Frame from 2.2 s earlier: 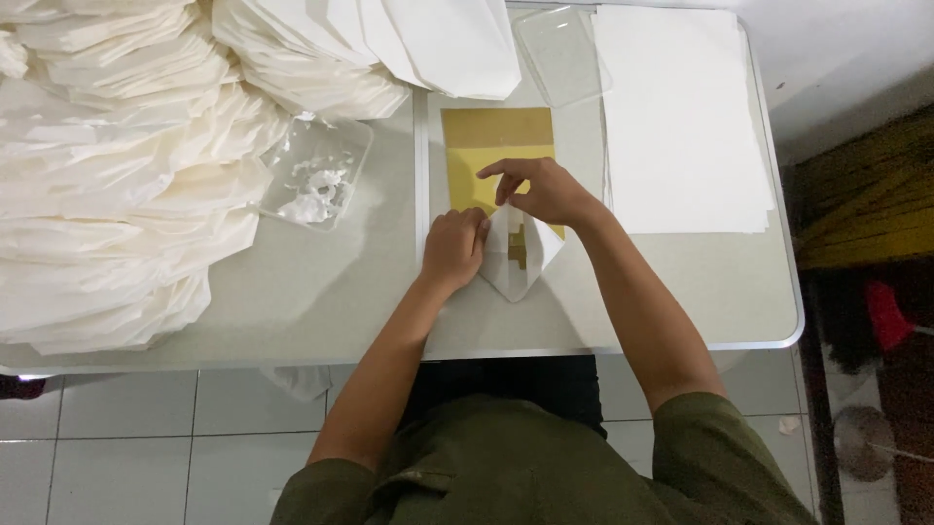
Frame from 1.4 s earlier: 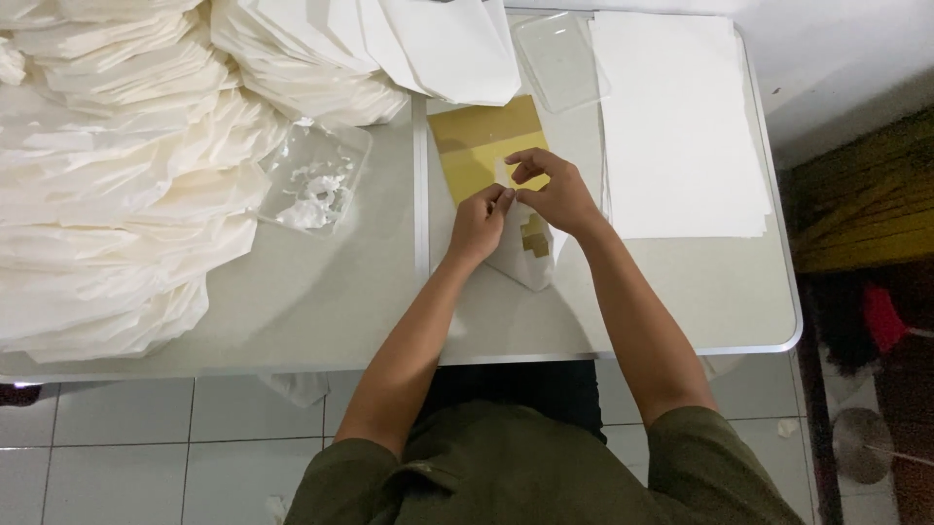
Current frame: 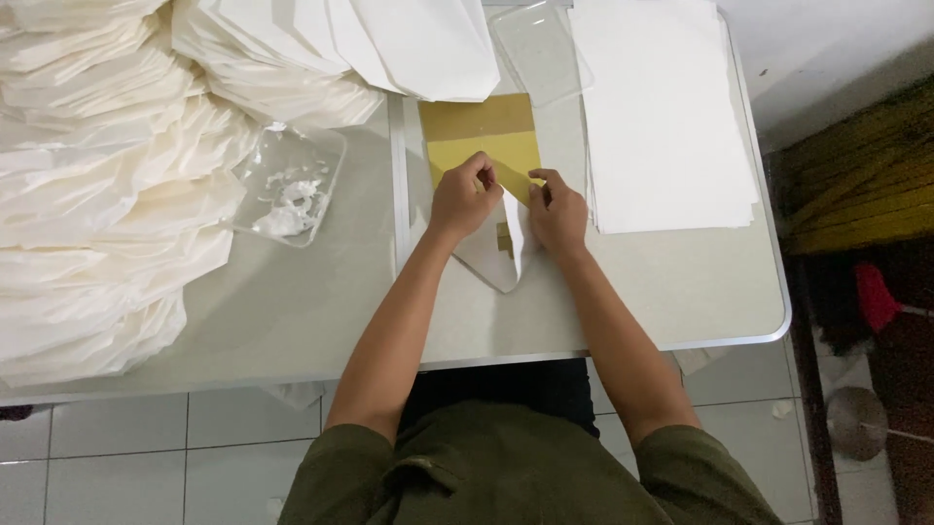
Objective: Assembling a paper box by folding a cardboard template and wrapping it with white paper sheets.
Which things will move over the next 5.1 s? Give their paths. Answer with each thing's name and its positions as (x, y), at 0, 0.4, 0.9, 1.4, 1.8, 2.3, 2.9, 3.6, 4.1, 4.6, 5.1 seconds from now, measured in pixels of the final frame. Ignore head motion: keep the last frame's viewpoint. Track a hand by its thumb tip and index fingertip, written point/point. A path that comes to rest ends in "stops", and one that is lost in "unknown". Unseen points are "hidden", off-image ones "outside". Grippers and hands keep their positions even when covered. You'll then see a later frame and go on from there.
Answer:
left hand: (496, 191)/(494, 186) (495, 173)/(495, 181) (494, 166)/(491, 158) (490, 164)/(491, 148) (492, 174)/(482, 188) (499, 182)/(488, 192) (490, 181)/(483, 158) (485, 182)/(479, 148) stops
right hand: (537, 186)/(532, 176) (534, 190)/(534, 179) (528, 183)/(532, 172) (496, 175)/(522, 146) (500, 200)/(519, 155) (501, 201)/(522, 152) (501, 195)/(523, 155) (496, 283)/(519, 230) (495, 295)/(528, 224) (519, 221)/(553, 177) (501, 196)/(534, 154)

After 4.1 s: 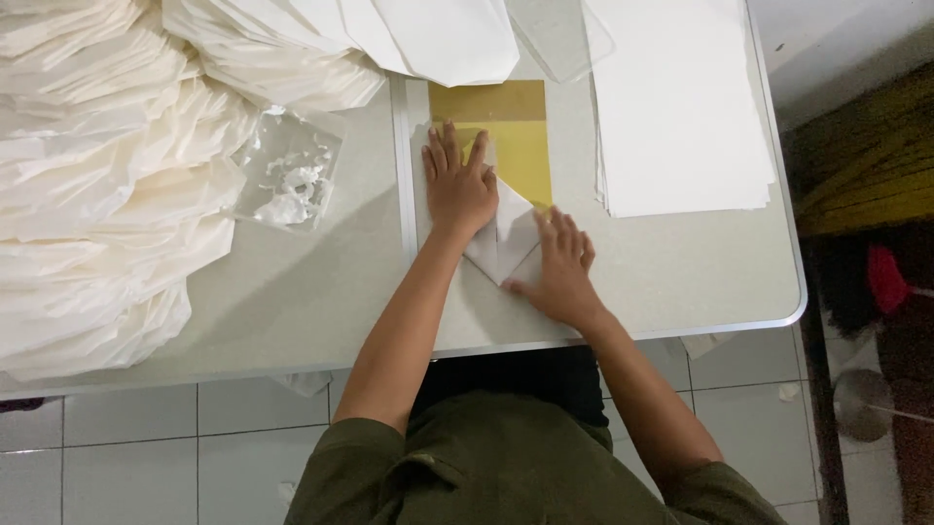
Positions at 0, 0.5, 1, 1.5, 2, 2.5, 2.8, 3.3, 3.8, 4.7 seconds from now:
left hand: (489, 169)/(483, 133) (491, 169)/(484, 135) (493, 167)/(484, 136) (491, 167)/(482, 136) (489, 168)/(482, 134) (489, 169)/(482, 134) (483, 165)/(474, 127) (463, 198)/(454, 158) (463, 194)/(449, 157) (471, 171)/(444, 136)
right hand: (501, 286)/(535, 213) (526, 210)/(560, 163) (506, 183)/(541, 139) (500, 175)/(537, 129) (526, 242)/(557, 196) (512, 258)/(538, 198) (491, 170)/(519, 128) (492, 166)/(518, 128) (485, 177)/(515, 131) (501, 158)/(533, 117)

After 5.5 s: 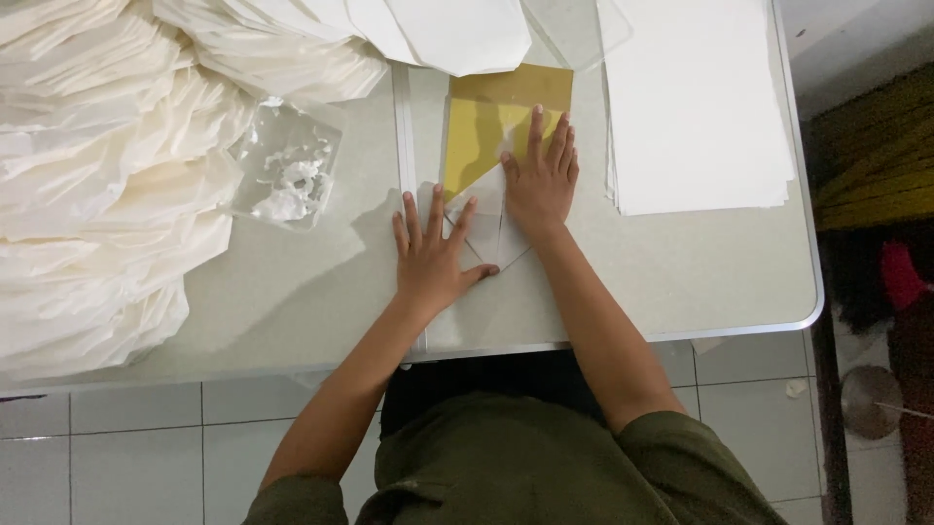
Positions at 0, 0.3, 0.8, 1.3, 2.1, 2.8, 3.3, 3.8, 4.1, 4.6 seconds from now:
yellow cardboard template: (504, 134) (502, 135) (477, 146) stops
folded white paper wrapper: (498, 220) (500, 222) (500, 240) (511, 229) (503, 244) (495, 236) stops
left hand: (500, 268)/(471, 197) (498, 279)/(486, 196) (486, 229)/(491, 185) (490, 228)/(498, 188) (477, 220)/(477, 186) (485, 234)/(484, 185) (485, 232)/(482, 172) (484, 231)/(477, 184) (479, 226)/(466, 209) (477, 223)/(466, 216)
right hand: (507, 151)/(537, 110) (504, 153)/(533, 110) (501, 167)/(512, 131) (281, 252)/(271, 194) (411, 186)/(391, 151) (490, 229)/(496, 196) (500, 228)/(495, 195) (513, 223)/(520, 157) (509, 217)/(511, 149) (509, 217)/(496, 149)

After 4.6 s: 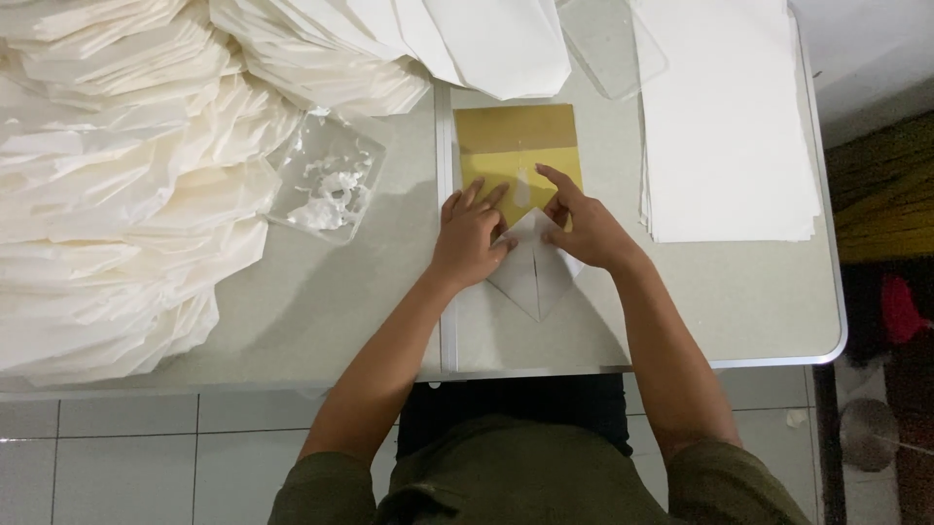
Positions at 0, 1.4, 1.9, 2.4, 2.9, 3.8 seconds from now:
folded white paper wrapper: (533, 261) (525, 278) stops
left hand: (513, 244)/(502, 236) (508, 255)/(510, 255) (506, 255)/(509, 257) (520, 262)/(510, 257) (522, 273)/(510, 238) (514, 256)/(513, 240)
right hand: (547, 239)/(538, 172) (544, 263)/(541, 245) (541, 268)/(535, 244) (539, 266)/(544, 221) (527, 273)/(548, 210) (530, 295)/(525, 271)

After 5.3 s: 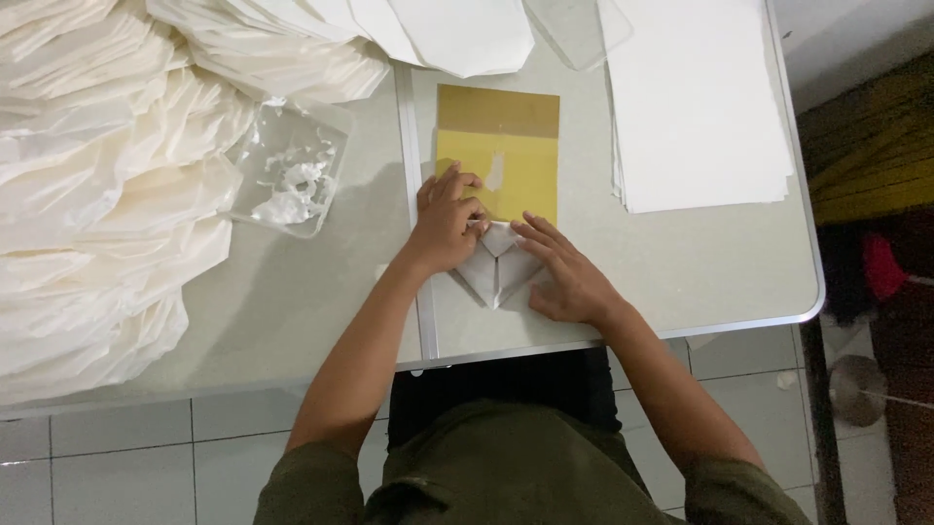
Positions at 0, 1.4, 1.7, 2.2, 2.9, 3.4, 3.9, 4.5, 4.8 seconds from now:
left hand: (486, 225)/(480, 226) (479, 250)/(499, 231) (485, 265)/(503, 251) (494, 271)/(498, 255) (486, 258)/(479, 262) (487, 253)/(477, 259) (489, 252)/(479, 248) (489, 257)/(480, 225) (479, 253)/(475, 239)
right hand: (525, 286)/(509, 245) (529, 254)/(528, 246) (526, 271)/(537, 261) (531, 269)/(548, 247) (519, 265)/(525, 225) (517, 260)/(517, 229) (520, 249)/(518, 211) (500, 255)/(513, 194) (501, 256)/(506, 195)

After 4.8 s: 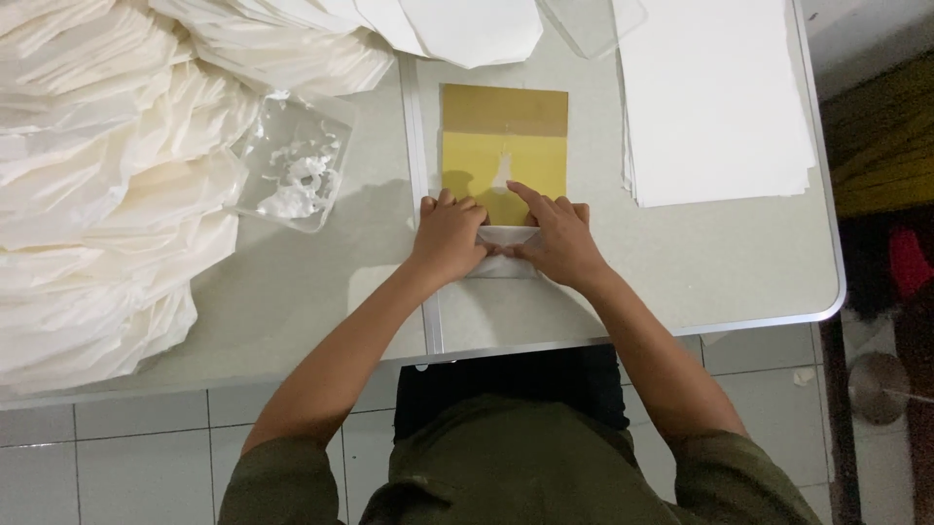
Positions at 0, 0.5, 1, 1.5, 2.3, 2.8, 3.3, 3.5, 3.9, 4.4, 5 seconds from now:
yellow cardboard template: (504, 160) (502, 161) (503, 167) (502, 168) (532, 219) (581, 179) (591, 185) (590, 186) (732, 152) (697, 169) (571, 210)
folded white paper wrapper: (504, 252) (502, 254) (508, 264) (499, 264) (506, 301) (473, 235) (473, 230) (470, 232) (391, 172) (393, 140) (418, 137)
left hand: (484, 247)/(480, 233) (479, 253)/(478, 239) (483, 271)/(476, 265) (494, 269)/(461, 189) (480, 297)/(461, 220) (455, 243)/(455, 241) (468, 241)/(464, 259) (466, 243)/(461, 262) (327, 229)/(320, 249) (328, 216)/(327, 235) (331, 205)/(283, 165)
right hand: (506, 251)/(511, 188) (518, 255)/(515, 193) (529, 250)/(520, 206) (518, 216)/(520, 167) (555, 142)/(581, 100) (712, 105)/(755, 82) (730, 134)/(748, 119) (728, 127)/(748, 114) (933, 126)/(922, 116) (846, 137)/(820, 142) (676, 138)/(694, 135)

